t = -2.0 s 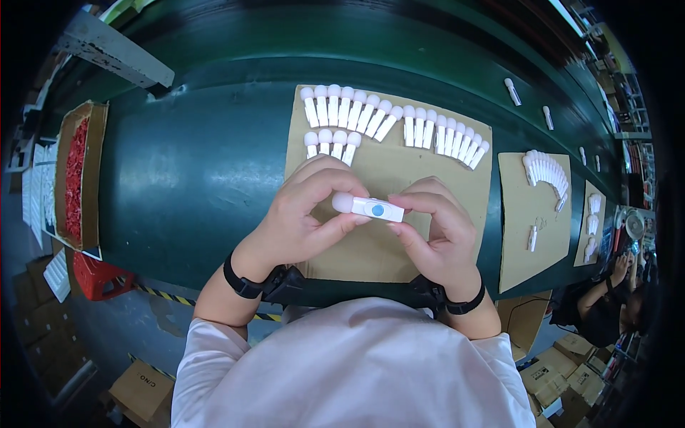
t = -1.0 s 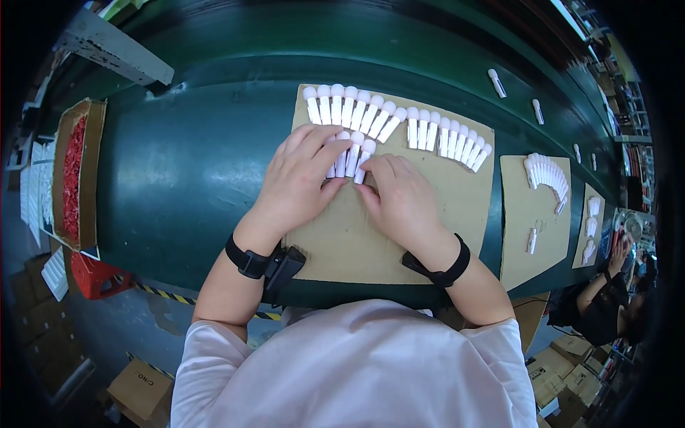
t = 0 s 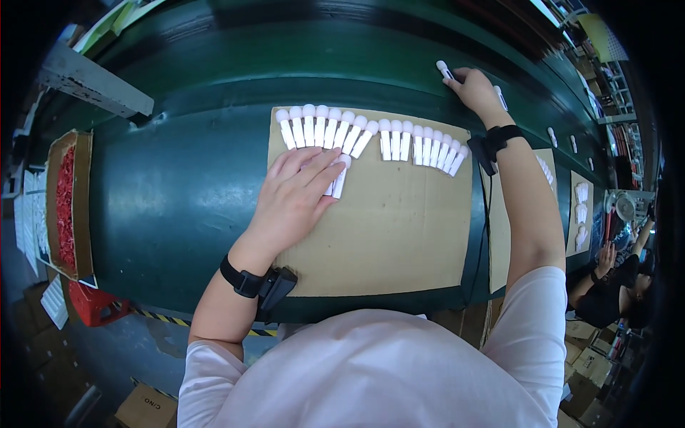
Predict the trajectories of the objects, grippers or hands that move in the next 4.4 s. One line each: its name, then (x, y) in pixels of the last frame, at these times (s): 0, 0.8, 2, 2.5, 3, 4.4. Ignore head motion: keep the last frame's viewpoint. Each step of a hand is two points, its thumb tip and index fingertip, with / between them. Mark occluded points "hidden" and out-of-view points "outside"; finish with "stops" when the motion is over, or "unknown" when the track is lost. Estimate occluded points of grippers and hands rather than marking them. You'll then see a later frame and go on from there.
small white wand massager: (446, 73) (363, 224) (346, 232) (355, 210) (359, 183) (363, 183)
small white wand massager: (501, 98) (501, 98) (501, 98) (501, 98) (501, 98) (392, 57)
left hand: (329, 200)/(342, 166) (345, 236)/(345, 203) (344, 264)/(340, 232) (336, 224)/(339, 193) (332, 206)/(346, 166) (326, 201)/(343, 174)
right hand: (450, 79)/(459, 76) (375, 229)/(384, 214) (369, 253)/(377, 235) (379, 229)/(387, 212) (361, 208)/(372, 202) (383, 65)/(390, 62)

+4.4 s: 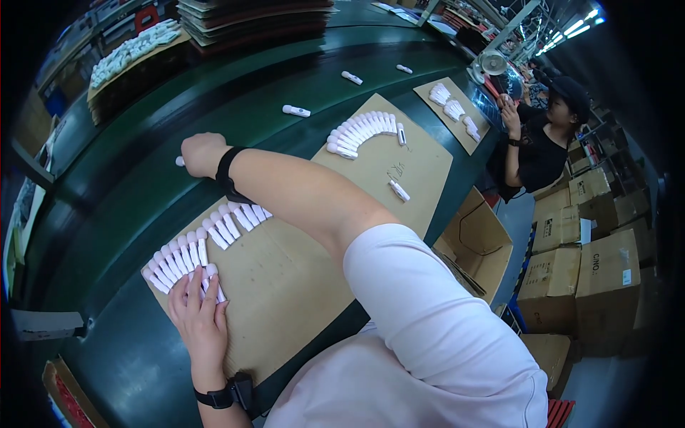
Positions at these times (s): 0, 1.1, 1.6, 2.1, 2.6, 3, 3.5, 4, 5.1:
small white wand massager: (184, 162) (250, 311) (313, 312) (379, 297) (348, 293) (237, 269) (224, 278) stops
small white wand massager: (296, 110) (296, 110) (296, 110) (296, 110) (296, 110) (296, 110) (296, 110) (192, 170) (321, 278)
left hand: (221, 306)/(213, 280) (243, 326)/(228, 313) (308, 320)/(294, 307) (356, 314)/(342, 299) (323, 307)/(315, 290) (197, 323)/(180, 317) (203, 328)/(186, 319) (201, 331)/(184, 320) (235, 331)/(231, 316)
right hand: (188, 168)/(194, 159) (275, 308)/(265, 294) (320, 307)/(317, 289) (364, 293)/(370, 284) (357, 280)/(357, 274) (261, 278)/(263, 271) (237, 235)/(241, 224) (205, 183)/(204, 166) (276, 306)/(269, 292)

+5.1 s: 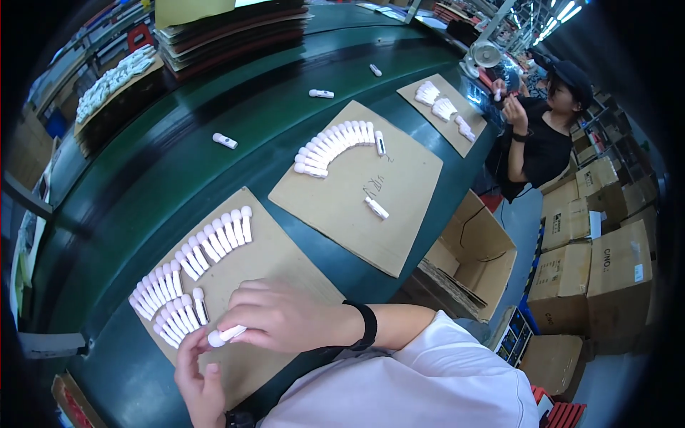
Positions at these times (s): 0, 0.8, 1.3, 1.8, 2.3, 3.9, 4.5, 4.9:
small white wand massager: (228, 334) (235, 347) (210, 352) (210, 352) (210, 342) (198, 312) (205, 306) (205, 306)
left hand: (205, 357)/(200, 343) (254, 343)/(241, 332) (230, 349)/(216, 339) (229, 348)/(214, 339) (222, 346)/(195, 329) (201, 327)/(182, 290) (190, 332)/(170, 297) (159, 332)/(137, 303)
right hand: (235, 337)/(226, 325) (267, 338)/(257, 324) (248, 342)/(232, 325) (241, 342)/(228, 321) (238, 331)/(230, 310) (220, 316)/(194, 289) (347, 220)/(352, 192) (372, 209)/(377, 200)

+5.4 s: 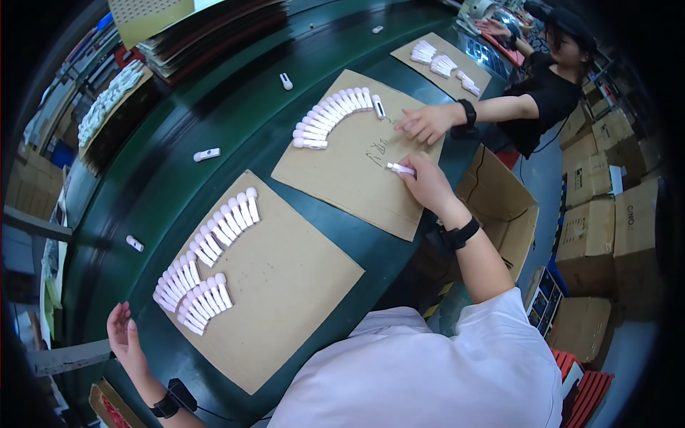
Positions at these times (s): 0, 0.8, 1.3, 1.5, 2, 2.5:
small white wand massager: (135, 243) (135, 243) (110, 271) (112, 270) (105, 294) (166, 313)
small white wand massager: (207, 154) (207, 154) (207, 154) (207, 154) (177, 190) (268, 168)
white wand body without head: (401, 169) (414, 143) (395, 150) stops
left hand: (131, 322)/(120, 304) (110, 289)/(106, 279) (121, 265)/(120, 255) (124, 272)/(123, 261) (138, 289)/(129, 283) (186, 318)/(175, 304)
right hand: (402, 172)/(406, 167) (424, 147)/(427, 135) (428, 129)/(425, 105) (364, 133)/(349, 107) (185, 195)/(178, 179) (278, 176)/(280, 165)

